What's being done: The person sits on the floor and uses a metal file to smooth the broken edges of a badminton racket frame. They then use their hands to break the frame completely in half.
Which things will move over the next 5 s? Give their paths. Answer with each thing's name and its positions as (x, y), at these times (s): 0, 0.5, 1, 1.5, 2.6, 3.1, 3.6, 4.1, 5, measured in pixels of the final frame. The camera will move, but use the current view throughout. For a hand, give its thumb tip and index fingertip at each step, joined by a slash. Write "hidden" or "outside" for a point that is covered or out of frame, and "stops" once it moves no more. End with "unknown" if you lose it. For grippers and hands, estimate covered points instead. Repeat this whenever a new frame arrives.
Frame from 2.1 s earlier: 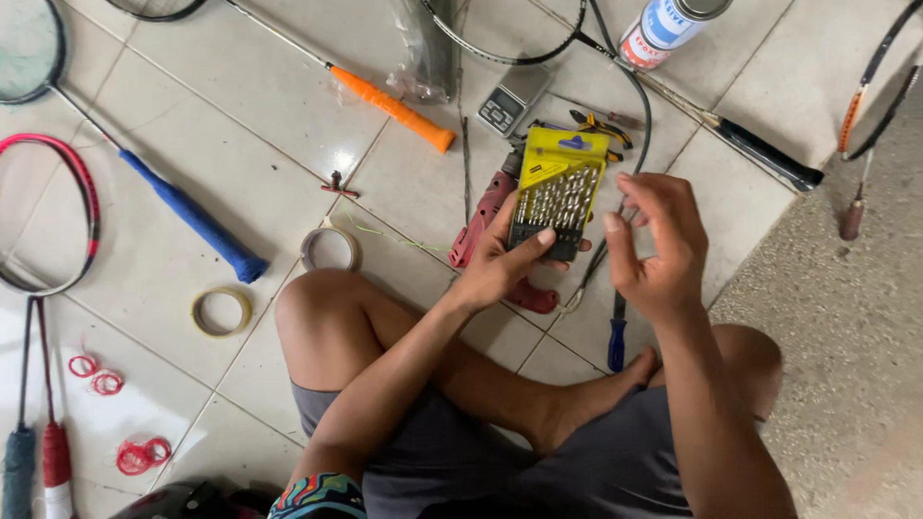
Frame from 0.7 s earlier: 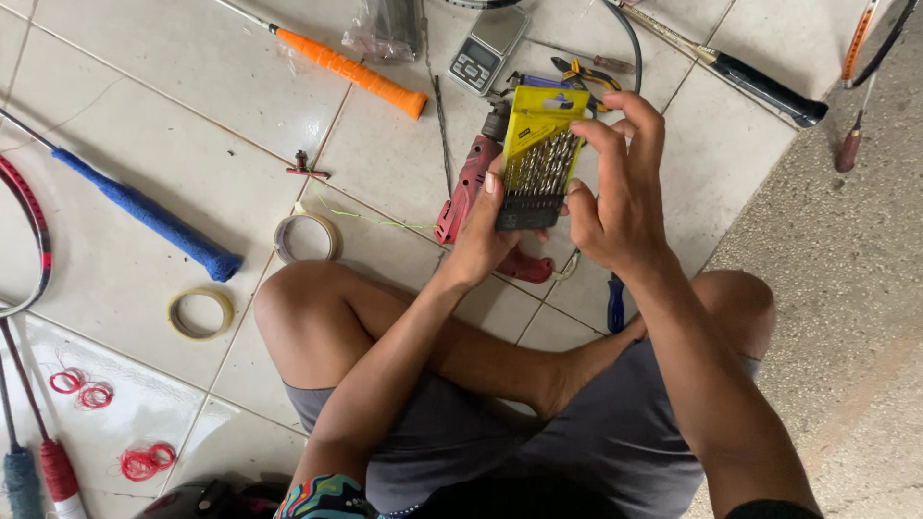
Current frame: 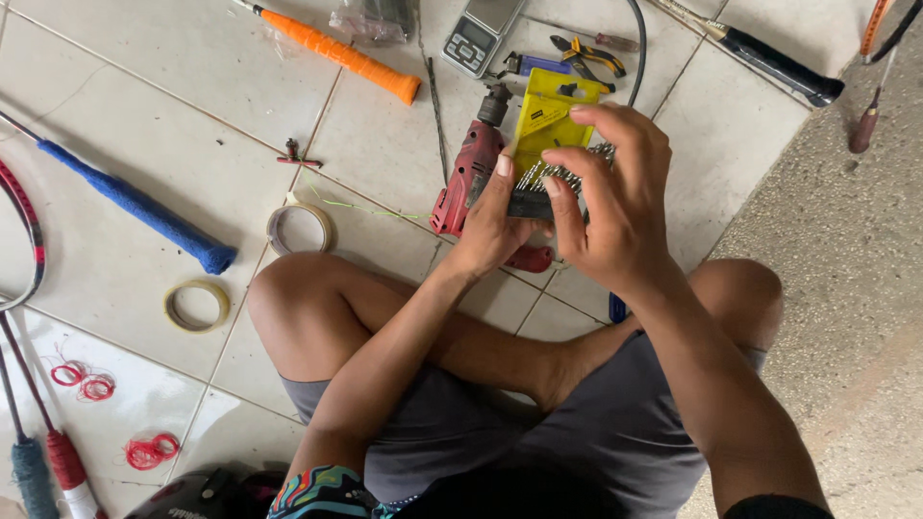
yellow drill bit case: (552, 141) (573, 150) (381, 49) (355, 64) (341, 72) stops
thin drill bit: hidden hidden hidden (573, 123) (445, 107) (462, 111) (486, 119) (481, 135) (473, 143)
red electric drill: (472, 180) (472, 180) (472, 180) (472, 180) (473, 192) (482, 192) (484, 208) (471, 215) (469, 216)
left hand: (507, 168)/(548, 158) (528, 178)/(559, 168) (383, 92)/(382, 77) (361, 97)/(329, 86) (448, 107)/(443, 99) (456, 95)/(461, 96) (488, 102)/(491, 96) (490, 120)/(493, 109) (477, 126)/(480, 114)
right hand: (554, 184)/(552, 162) (587, 162)/(592, 165) (709, 144)/(690, 135) (591, 115)/(583, 121) (447, 169)/(483, 156) (474, 196)/(495, 154) (486, 168)/(500, 165) (476, 191)/(481, 173) (481, 191)/(476, 184)

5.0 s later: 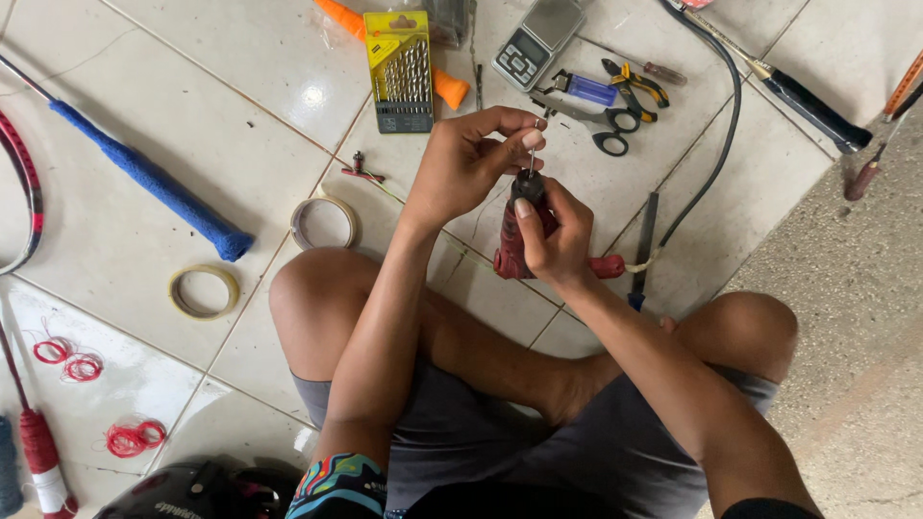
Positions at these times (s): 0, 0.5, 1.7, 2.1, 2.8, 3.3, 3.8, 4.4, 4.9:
thin drill bit: (532, 161) (533, 160) (535, 163) (535, 165) (536, 164) (536, 164) (538, 151) (544, 150) (550, 147)
left hand: (540, 145)/(543, 134) (544, 154)/(547, 140) (542, 154)/(545, 144) (543, 155)/(546, 145) (541, 156)/(545, 143) (543, 159)/(545, 146) (532, 174)/(540, 142) (552, 195)/(563, 170) (556, 179)/(561, 163)
right hand: (529, 209)/(522, 201) (519, 204)/(528, 200) (520, 203)/(530, 199) (509, 205)/(535, 199) (519, 200)/(534, 190) (510, 205)/(536, 201) (521, 207)/(528, 197) (532, 204)/(525, 209) (443, 263)/(443, 258)

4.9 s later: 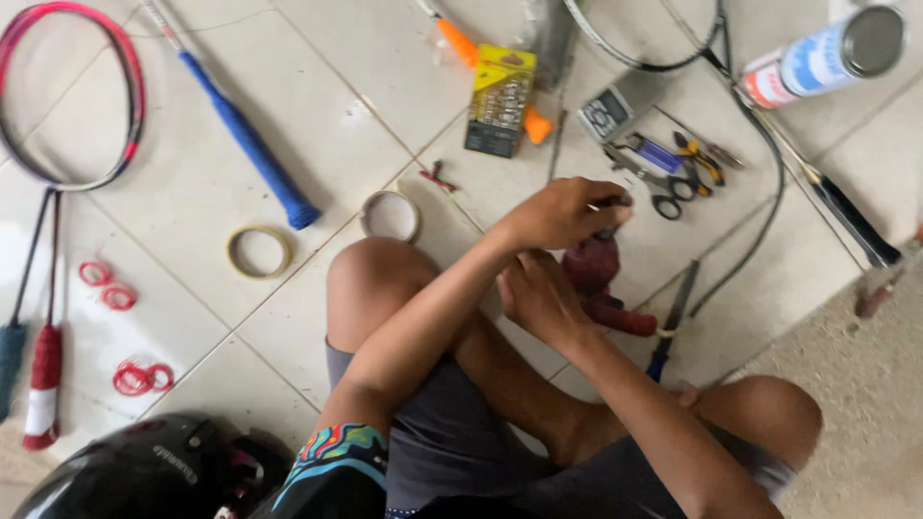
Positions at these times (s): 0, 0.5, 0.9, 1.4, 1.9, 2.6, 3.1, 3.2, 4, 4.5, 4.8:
thin drill bit: (634, 193) (638, 192) (641, 191) (650, 196) (652, 198) (664, 242) (655, 281) (651, 287) (651, 301) (678, 245) (673, 224)
red electric drill: (593, 265) (590, 268) (597, 276) (610, 282) (611, 282) (643, 279) (647, 301) (650, 303) (656, 314) (666, 292) (663, 277)
drill chuck key: (437, 177) (532, 215) (640, 259) (667, 234) (666, 240) (677, 274) (681, 304) (677, 309) (650, 344) (636, 363) (624, 326)
left hand: (632, 222)/(634, 210) (634, 241)/(638, 200) (618, 252)/(627, 210) (627, 259)/(640, 215) (627, 263)/(641, 219) (647, 283)/(670, 246) (648, 313)/(667, 281) (648, 317)/(666, 287) (653, 324)/(663, 296) (652, 295)/(676, 250) (654, 302)/(670, 221)
right hand: (501, 276)/(502, 271) (456, 217)/(462, 215) (648, 282)/(648, 263) (668, 247)/(668, 237) (668, 251)/(663, 242) (659, 301)/(653, 264) (675, 317)/(644, 307) (682, 312)/(641, 316) (685, 293)/(657, 343) (599, 352)/(599, 376) (583, 330)/(589, 339)

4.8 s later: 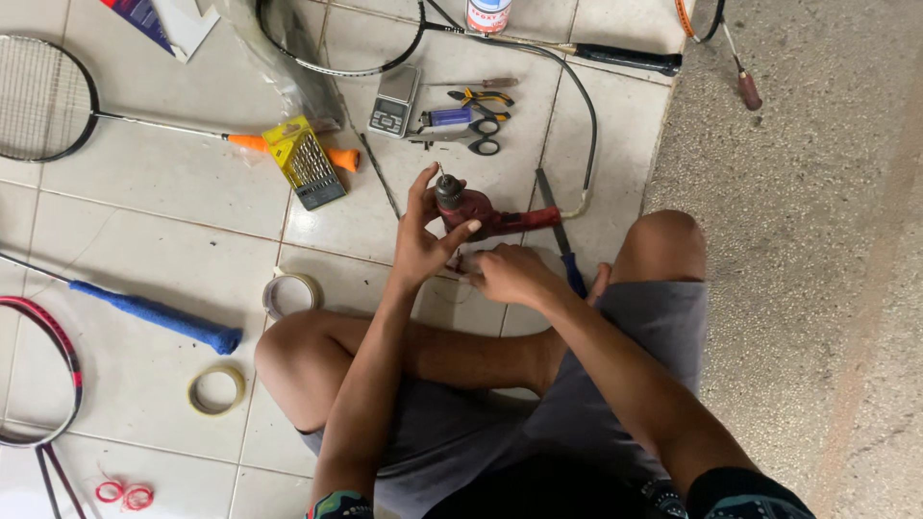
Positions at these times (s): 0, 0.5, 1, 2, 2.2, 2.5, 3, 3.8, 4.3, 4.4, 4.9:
thin drill bit: (441, 172) (445, 93) outside outside outside outside outside (648, 22) (523, 24) (517, 36) (511, 59)
red electric drill: (467, 212) (488, 215) (629, 130) (605, 123) (582, 122) (571, 126) (589, 128) (648, 163) (572, 136) (571, 148) (555, 166)
drill chuck key: (459, 267) hidden hidden (591, 250) stops
blue-handled metal file: (560, 231) (560, 231) (560, 239) (380, 210) (387, 220) stops
black and white unstrung racket: (424, 24) (424, 24) (424, 24) (424, 24) (424, 24) (425, 32) (518, 121) (520, 168) stops
left hand: (480, 233)/(435, 172) (453, 201)/(428, 169) (593, 251)/(544, 243) (389, 203)/(372, 206) (381, 131)/(360, 122) (369, 83)/(374, 84) (490, 194)/(492, 199) (526, 234)/(518, 222) (519, 229)/(509, 217) (515, 230)/(507, 220) (514, 224)/(507, 212)
right hand: (466, 287)/(484, 290) (483, 293)/(506, 215) (688, 163)/(590, 156) (667, 175)/(573, 152) (643, 169)/(567, 171) (630, 176)/(570, 190) (637, 186)/(579, 181) (692, 231)/(631, 206) (606, 207)/(591, 163) (614, 206)/(601, 171) (587, 221)/(584, 180)

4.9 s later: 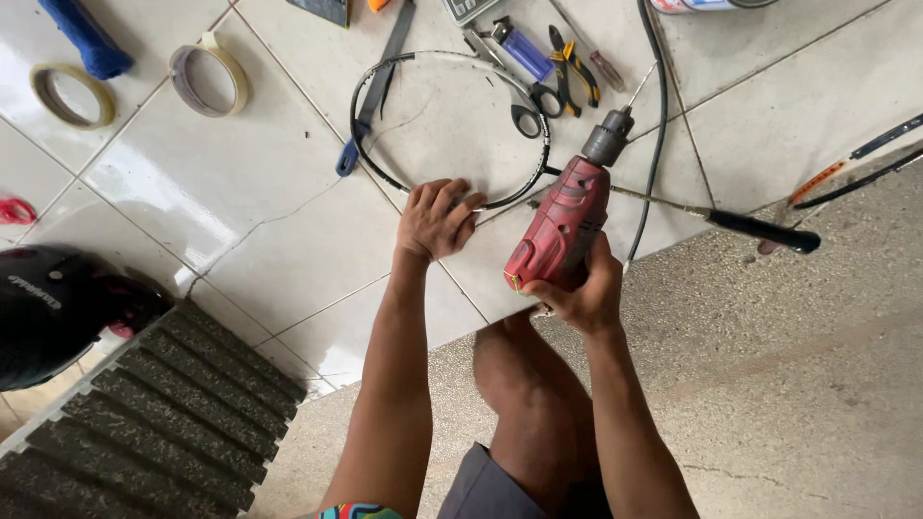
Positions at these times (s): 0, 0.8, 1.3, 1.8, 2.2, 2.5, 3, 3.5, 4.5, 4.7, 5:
thin drill bit: (642, 84) (573, 127) (484, 231) (408, 220) (349, 211) (356, 202) stops
red electric drill: (562, 219) (534, 248) (513, 318) (445, 323) (396, 286) (416, 294) stops
black and white unstrung racket: (547, 170) (559, 168) (465, 249) (504, 389) (576, 377) (622, 378) (705, 353) (821, 367) (734, 274) (684, 258) (636, 238)
orange and black racket with maroon handle: (815, 205) (815, 205) (815, 205) (815, 205) (815, 205) (815, 205) (815, 205) (815, 205) (542, 292) (487, 305) (440, 296)
left hand: (483, 220)/(490, 202) (467, 218)/(475, 208) (425, 262)/(429, 254) (461, 387)/(466, 370) (518, 371)/(522, 365) (557, 371)/(564, 364) (625, 385)/(633, 378) (697, 304)/(696, 295) (397, 328)/(415, 332) (320, 368)/(338, 368) (253, 379)/(270, 379)
right hand: (530, 296)/(572, 249) (513, 319)/(543, 267) (509, 365)/(531, 313) (438, 360)/(471, 311) (418, 313)/(436, 289) (427, 305)/(447, 265) (734, 349)/(721, 303) (826, 365)/(821, 359) (740, 257)/(739, 254) (688, 236)/(684, 230) (643, 222)/(631, 225)

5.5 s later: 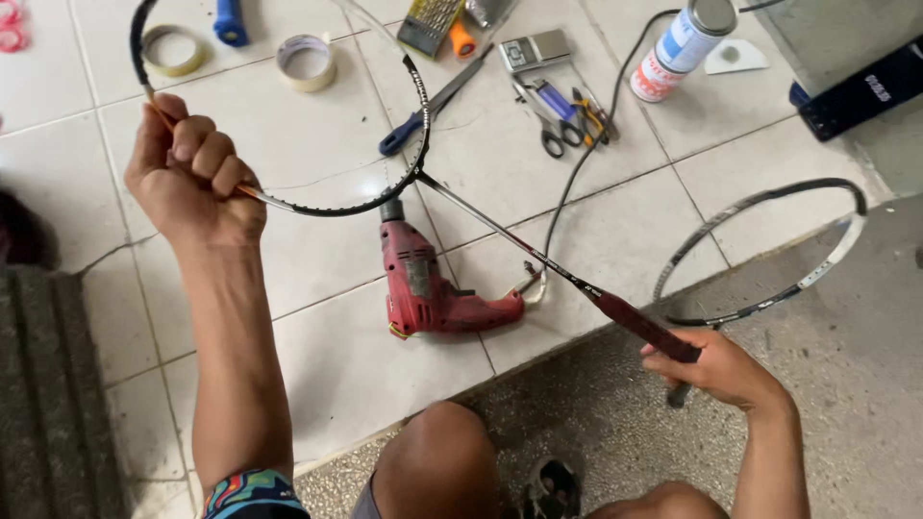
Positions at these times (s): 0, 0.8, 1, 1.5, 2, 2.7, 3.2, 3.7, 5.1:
black and white unstrung racket: (685, 324) (659, 308) (659, 308) (659, 308) (658, 303) (684, 272) (672, 228) (570, 185) (608, 172)
orange and black racket with maroon handle: (418, 173) (441, 59) outside outside (486, 32) stops
left hand: (152, 116)/(169, 111) (191, 134)/(193, 92) (545, 273)/(558, 233) (609, 340)/(643, 301) (611, 300)/(589, 292) (568, 254)/(571, 225) (511, 279)/(505, 249) (354, 239)/(360, 256) (380, 162)/(383, 134)
right hand: (648, 371)/(641, 367) (644, 311)/(650, 300) (645, 263)/(642, 255) (475, 14)/(493, 34) (592, 9)/(602, 11) (678, 301)/(679, 313) (662, 243)/(673, 233) (570, 204)/(580, 194) (442, 356)/(455, 312)

